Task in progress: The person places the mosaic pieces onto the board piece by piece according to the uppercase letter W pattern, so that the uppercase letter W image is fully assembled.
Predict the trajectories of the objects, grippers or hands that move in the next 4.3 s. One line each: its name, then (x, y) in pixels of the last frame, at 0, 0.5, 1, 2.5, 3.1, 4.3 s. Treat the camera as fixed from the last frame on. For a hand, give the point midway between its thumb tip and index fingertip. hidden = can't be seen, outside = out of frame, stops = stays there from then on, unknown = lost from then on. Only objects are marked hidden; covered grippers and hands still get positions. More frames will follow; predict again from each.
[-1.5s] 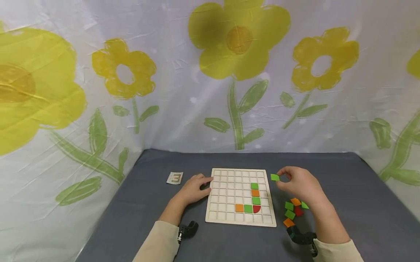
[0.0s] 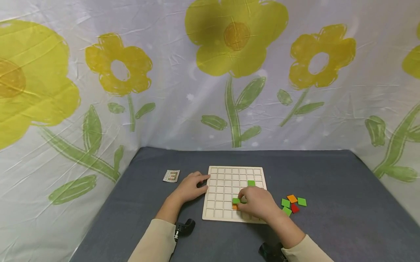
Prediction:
orange square tile: (292, 198) (292, 198) (292, 198) (292, 198) (293, 195) (263, 167)
right hand: (233, 202) (233, 200) (233, 199) (288, 198) (288, 195) (258, 169)

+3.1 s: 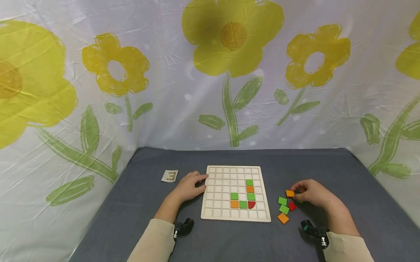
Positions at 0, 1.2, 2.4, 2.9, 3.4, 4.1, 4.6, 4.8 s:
orange square tile: (290, 194) (260, 166) (235, 190) stops
right hand: (286, 194) (256, 168) (231, 190) (232, 190) (231, 190) (250, 180) (275, 185) (287, 192)

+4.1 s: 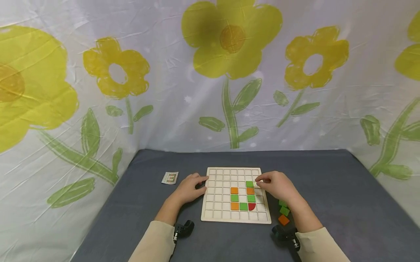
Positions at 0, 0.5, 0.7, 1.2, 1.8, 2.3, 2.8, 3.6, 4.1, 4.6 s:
green square tile: (300, 200) (300, 200) (300, 200) (300, 200) (299, 195) (293, 180) (279, 177) (249, 182) (227, 201) (226, 208)
right hand: (251, 182) (275, 187) (287, 193) (298, 201) (296, 197) (288, 183) (275, 179) (247, 183) (226, 201) (224, 207)

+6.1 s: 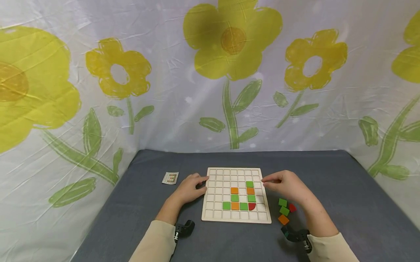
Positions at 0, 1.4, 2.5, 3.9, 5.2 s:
red quarter-circle tile: (292, 208) (289, 197) (249, 179) (217, 208) (218, 205)
right hand: (257, 183) (286, 198) (245, 181) (215, 209) (228, 194)

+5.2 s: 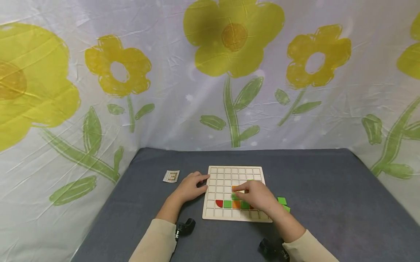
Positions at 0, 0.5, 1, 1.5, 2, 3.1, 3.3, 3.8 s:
green square tile: (282, 200) (282, 200) (282, 200) (279, 194) (277, 190) (255, 175) (246, 175) (225, 183)
right hand: (229, 192) (259, 187) (276, 197) (274, 194) (272, 191) (252, 176) (243, 176) (223, 184)

